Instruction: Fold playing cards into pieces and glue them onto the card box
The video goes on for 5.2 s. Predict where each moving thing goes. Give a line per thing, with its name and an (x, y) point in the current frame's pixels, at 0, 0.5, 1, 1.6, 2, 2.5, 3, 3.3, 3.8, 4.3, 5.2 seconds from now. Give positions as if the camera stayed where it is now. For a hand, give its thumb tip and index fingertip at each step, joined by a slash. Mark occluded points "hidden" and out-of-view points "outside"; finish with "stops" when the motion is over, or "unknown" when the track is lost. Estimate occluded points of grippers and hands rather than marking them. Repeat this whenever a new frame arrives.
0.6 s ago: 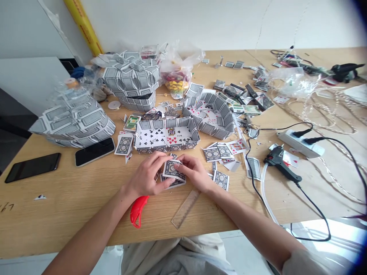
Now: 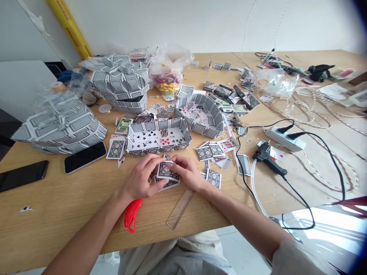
folded red diamond playing card: (167, 171) (168, 171) (172, 167) (166, 178) (164, 180) (166, 188) (166, 195) (165, 196) (166, 197) (163, 182) (160, 169)
red utility knife: (133, 211) (133, 211) (133, 211) (137, 200) (131, 200) (141, 195) (138, 199) (137, 199) (136, 199) (133, 194) (143, 178)
left hand: (166, 179)/(167, 161) (166, 179)/(167, 161) (155, 162)/(155, 163) (145, 182)/(138, 189) (144, 170)/(140, 174) (162, 169)/(157, 180) (165, 178)/(160, 189) (165, 179)/(157, 190) (166, 181)/(156, 191) (154, 168)/(150, 174) (147, 163)/(151, 159)
right hand: (166, 164)/(170, 167) (167, 163)/(169, 167) (173, 161)/(175, 166) (164, 171)/(168, 174) (164, 175)/(165, 175) (164, 179)/(165, 182) (162, 188)/(169, 190) (161, 188)/(168, 190) (161, 188)/(170, 191) (159, 183)/(160, 171) (170, 173)/(168, 177)

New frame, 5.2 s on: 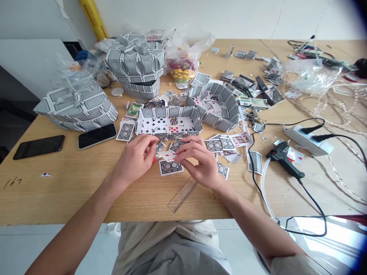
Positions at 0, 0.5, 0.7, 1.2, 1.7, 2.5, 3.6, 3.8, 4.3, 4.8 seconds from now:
folded red diamond playing card: (168, 154) (174, 142) (175, 143) (176, 143) (176, 142) (176, 141) (176, 144) stops
left hand: (156, 146)/(160, 143) (167, 158)/(167, 150) (168, 159)/(168, 151) (170, 160)/(170, 159) (168, 155)/(168, 156) (169, 151)/(166, 154) (168, 153)/(165, 156) stops
right hand: (178, 158)/(176, 161) (176, 154)/(186, 134) (178, 156)/(188, 130) (180, 154)/(173, 148) (174, 156)/(171, 155) (173, 157)/(178, 147) (172, 156)/(173, 152) stops

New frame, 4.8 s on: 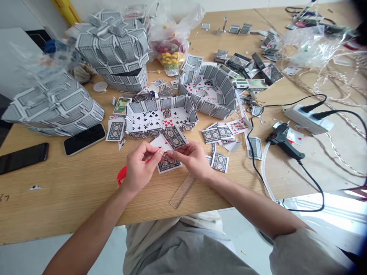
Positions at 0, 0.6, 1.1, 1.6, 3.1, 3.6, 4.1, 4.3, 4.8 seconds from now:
folded red diamond playing card: (169, 141) (174, 139) (173, 140) (172, 141) (174, 143) (171, 142) (171, 141) (171, 141) (171, 154)
left hand: (162, 151)/(158, 154) (162, 150)/(156, 145) (167, 151)/(156, 149) (167, 152)/(152, 149) (167, 152)/(154, 138) (166, 151)/(154, 141) (166, 150)/(156, 141) (167, 151)/(157, 141) (169, 162)/(160, 150)
right hand: (166, 153)/(167, 149) (168, 151)/(170, 151) (168, 153)/(171, 151) (168, 153)/(171, 151) (167, 154)/(173, 148) (166, 154)/(173, 141) (167, 153)/(176, 141) (167, 154)/(175, 141) (169, 157)/(169, 141)

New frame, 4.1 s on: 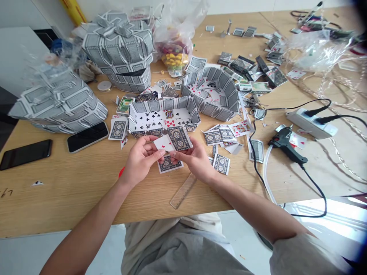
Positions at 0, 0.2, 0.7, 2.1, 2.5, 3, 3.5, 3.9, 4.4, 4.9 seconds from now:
folded red diamond playing card: (173, 141) (173, 141) (173, 154) (159, 141) (160, 141) (161, 143) (162, 139) (168, 138) (172, 138) (171, 139)
left hand: (168, 150)/(158, 141) (169, 151)/(159, 141) (171, 162)/(162, 149) (166, 155)/(143, 123) (167, 156)/(166, 153) (167, 158)/(170, 155) (167, 155)/(167, 154) (167, 151)/(159, 147) (168, 151)/(167, 149) (168, 150)/(164, 155)
right hand: (169, 154)/(178, 141) (168, 154)/(177, 142) (170, 157)/(171, 141) (174, 145)/(170, 137) (172, 147)/(173, 145) (172, 149)/(172, 141) (172, 151)/(173, 145) (168, 156)/(171, 151) (171, 151)/(172, 155) (168, 154)/(168, 155)

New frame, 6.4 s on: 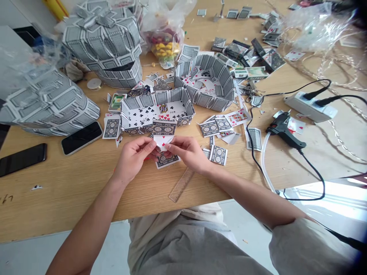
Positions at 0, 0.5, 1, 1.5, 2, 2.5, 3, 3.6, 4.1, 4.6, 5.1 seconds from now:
folded red diamond playing card: (164, 134) (160, 140) (152, 134) (149, 141) (149, 143) (150, 143) (151, 143) (151, 143) (152, 142) (161, 130) (160, 133)
left hand: (158, 142)/(158, 145) (161, 147)/(159, 154) (157, 142)/(158, 149) (155, 143)/(138, 126) (159, 148)/(141, 128) (164, 149)/(143, 134) (163, 148)/(144, 135) (165, 148)/(145, 135) (163, 152)/(145, 128) (160, 144)/(157, 141) (162, 146)/(161, 149)
right hand: (163, 146)/(163, 149) (160, 155)/(165, 151) (161, 153)/(164, 145) (165, 147)/(164, 146) (164, 147)/(167, 146) (164, 146)/(170, 139) (163, 147)/(162, 135) (164, 146)/(165, 137) (164, 142)/(168, 143) (165, 141)/(168, 144) (164, 144)/(167, 147)

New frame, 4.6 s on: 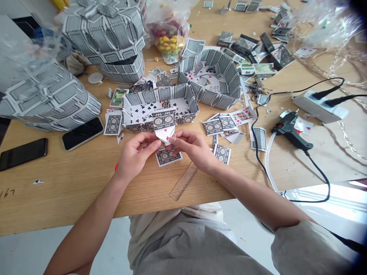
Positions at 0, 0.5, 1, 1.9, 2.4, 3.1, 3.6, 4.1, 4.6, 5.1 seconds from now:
left hand: (163, 142)/(160, 138) (165, 144)/(164, 147) (166, 145)/(164, 147) (164, 142)/(162, 146) (164, 142)/(162, 146) (163, 143)/(163, 146) (163, 144)/(163, 147) (163, 144)/(162, 147) stops
right hand: (168, 139)/(171, 141) (168, 141)/(170, 145) (167, 142)/(170, 147) (167, 142)/(170, 148) (166, 143)/(169, 149) (166, 143)/(169, 149) (165, 144)/(169, 150) stops

